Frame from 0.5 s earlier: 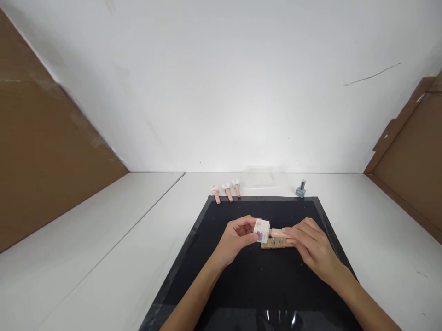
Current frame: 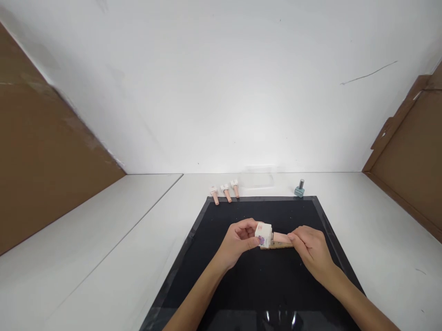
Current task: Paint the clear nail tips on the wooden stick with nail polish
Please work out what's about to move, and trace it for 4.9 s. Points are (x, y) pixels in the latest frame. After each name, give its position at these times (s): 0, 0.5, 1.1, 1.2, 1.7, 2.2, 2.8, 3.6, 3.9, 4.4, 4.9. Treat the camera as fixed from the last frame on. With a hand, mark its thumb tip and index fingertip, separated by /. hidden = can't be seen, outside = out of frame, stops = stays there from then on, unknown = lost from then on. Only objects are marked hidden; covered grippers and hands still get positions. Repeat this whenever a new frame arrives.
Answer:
white square nail polish bottle: (264, 235) (264, 231) (263, 232) (263, 232) (255, 218) (260, 227) stops
pink nail polish brush cap: (285, 239) (286, 234) (285, 235) (286, 235) (302, 220) (305, 223) (309, 217) (314, 208) (305, 215) (295, 222) (302, 218)
wooden stick with clear nail tips: (280, 246) (280, 246) (280, 246) (280, 246) (280, 246) (280, 246) (280, 246) (280, 236) (289, 243) (281, 247) (271, 249)
left hand: (263, 239)/(263, 231) (263, 235)/(263, 227) (262, 235)/(263, 228) (263, 236)/(264, 228) (256, 221)/(254, 212) (258, 232)/(258, 226) (255, 250)/(258, 238) (263, 239)/(261, 236) (273, 250)/(265, 243) (284, 251)/(277, 243) (278, 251)/(274, 249)
right hand: (289, 231)/(290, 250) (295, 233)/(280, 238) (290, 233)/(283, 237) (290, 232)/(284, 237) (306, 216)/(299, 219) (313, 214)/(304, 227) (318, 209)/(306, 219) (316, 199)/(309, 211) (307, 206)/(303, 218) (298, 214)/(293, 226) (310, 209)/(305, 215)

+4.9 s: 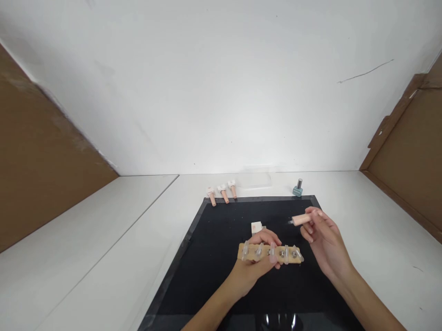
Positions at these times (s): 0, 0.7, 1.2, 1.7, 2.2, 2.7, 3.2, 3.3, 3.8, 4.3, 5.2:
pink nail polish brush cap: (303, 219) (298, 247) (302, 245) (301, 248) (300, 249) (300, 245) (297, 246) (298, 244) (297, 246) stops
wooden stick with clear nail tips: (271, 254) (270, 259) (270, 259) (269, 259) (270, 261) (270, 264) stops
left hand: (278, 254)/(273, 252) (280, 259)/(277, 263) (282, 261)/(277, 264) (280, 261)/(276, 264) (283, 265)/(277, 267) (276, 269)/(277, 268) (278, 274)/(278, 271) (277, 274)/(277, 271) (278, 273)/(277, 271) (278, 272)/(275, 272) (279, 277)/(278, 273)
right hand: (311, 210)/(305, 215) (304, 240)/(295, 244) (311, 239)/(299, 243) (307, 246)/(298, 248) (305, 244)/(297, 248) (301, 244)/(296, 247) (296, 248)/(295, 250) (298, 245)/(295, 248) (297, 242)/(294, 250) (298, 242)/(293, 248) (296, 247)/(294, 254)

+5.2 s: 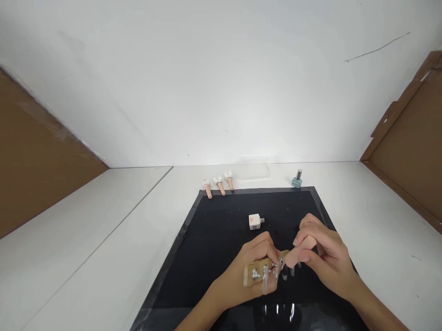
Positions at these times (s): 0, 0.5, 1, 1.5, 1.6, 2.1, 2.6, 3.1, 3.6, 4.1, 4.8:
pink nail polish brush cap: (300, 251) (303, 243) (314, 238) (297, 259) (297, 259) (300, 253) (303, 254) (300, 256) (302, 258) (296, 261) (299, 252)
wooden stick with clear nail tips: (271, 268) (270, 273) (266, 270) (269, 278) (269, 278) (266, 279) (265, 280) (265, 277) (266, 276) (265, 276) (264, 279)
left hand: (278, 277)/(277, 273) (278, 275)/(276, 276) (269, 264)/(264, 268) (271, 273)/(264, 274) (269, 273)/(264, 274) (267, 276)/(262, 274) (265, 278)/(262, 275) (267, 276)/(263, 274) (269, 275)/(262, 273) (269, 273)/(260, 272) (262, 277)/(259, 275)
right hand: (300, 251)/(296, 256) (309, 235)/(301, 241) (327, 224)/(319, 240) (305, 258)/(292, 263) (303, 256)/(291, 262) (300, 251)/(294, 258) (312, 253)/(298, 256) (303, 256)/(294, 262) (308, 260)/(295, 266) (301, 262)/(293, 267) (301, 248)/(297, 259)

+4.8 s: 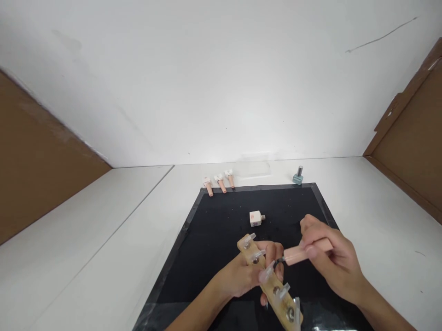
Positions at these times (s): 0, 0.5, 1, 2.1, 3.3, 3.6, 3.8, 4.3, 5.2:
pink nail polish brush cap: (306, 251) (307, 266) (316, 261) (312, 250) (322, 228) (321, 226) (315, 238) (306, 254) (303, 252)
wooden stick with clear nail tips: (268, 279) (271, 284) (271, 278) (275, 272) (272, 269) stops
left hand: (267, 277)/(263, 274) (276, 289)/(265, 282) (285, 288)/(276, 285) (287, 285)/(281, 273) (286, 273)/(276, 272) (281, 271)/(274, 272) (281, 272)/(276, 272) (280, 271)/(274, 271) (286, 268)/(276, 270)
right hand: (308, 248)/(303, 258) (310, 252)/(307, 265) (312, 246)/(315, 264) (308, 239)/(315, 263) (327, 219)/(317, 224) (326, 214)/(323, 223) (322, 227)/(312, 242) (310, 256)/(299, 263) (297, 251)/(300, 271)

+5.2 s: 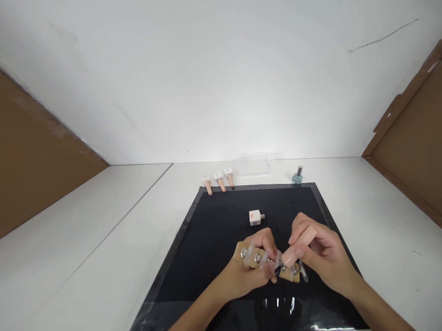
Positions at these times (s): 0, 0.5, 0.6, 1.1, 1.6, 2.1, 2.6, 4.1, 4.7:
pink nail polish brush cap: (298, 247) (310, 241) (306, 245) (301, 247) (315, 245) (305, 249) (307, 247) (313, 234) (313, 236)
wooden stick with clear nail tips: (268, 262) (265, 263) (266, 262) (270, 264) (265, 262) (268, 264) (270, 267) (269, 261) (257, 261)
left hand: (281, 263)/(272, 265) (277, 264)/(267, 264) (280, 264)/(270, 263) (286, 272)/(275, 268) (282, 267)/(269, 264) (283, 271)/(271, 268) (278, 277)/(273, 274) (283, 268)/(272, 265) (267, 259)/(258, 258)
right hand: (292, 246)/(295, 265) (316, 238)/(304, 246) (311, 242)/(301, 247) (293, 242)/(305, 255) (312, 249)/(308, 251) (303, 257)/(303, 254) (304, 253)/(304, 256) (308, 231)/(307, 237) (324, 234)/(309, 241)

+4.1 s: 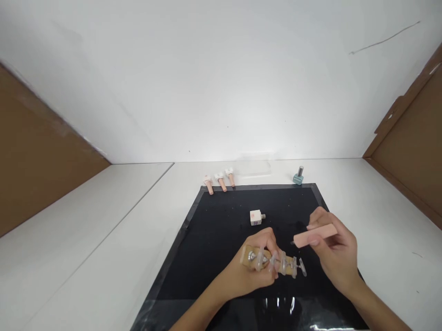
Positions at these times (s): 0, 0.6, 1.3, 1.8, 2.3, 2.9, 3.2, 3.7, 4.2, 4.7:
pink nail polish brush cap: (314, 235) (314, 237) (297, 243) (295, 232) (293, 228) (291, 227) (303, 210) (309, 180) (292, 196) (291, 197)
wooden stick with clear nail tips: (271, 261) (259, 261) (259, 263) (261, 254) (258, 250) (259, 251) (260, 229) (265, 207) (264, 211) (268, 217)
left hand: (284, 268)/(273, 265) (269, 259)/(260, 258) (266, 267)/(260, 264) (267, 255)/(259, 258) (266, 250)/(255, 258) (268, 251)/(258, 259) (268, 227)/(262, 232) (270, 203)/(267, 205) (271, 211)/(267, 214) (276, 217)/(270, 219)
right hand: (309, 232)/(308, 239) (325, 235)/(310, 242) (299, 241)/(290, 244) (298, 232)/(287, 235) (297, 230)/(286, 231) (294, 224)/(284, 230) (306, 205)/(297, 211) (312, 176)/(307, 188) (294, 195)/(288, 200) (291, 193)/(287, 198)

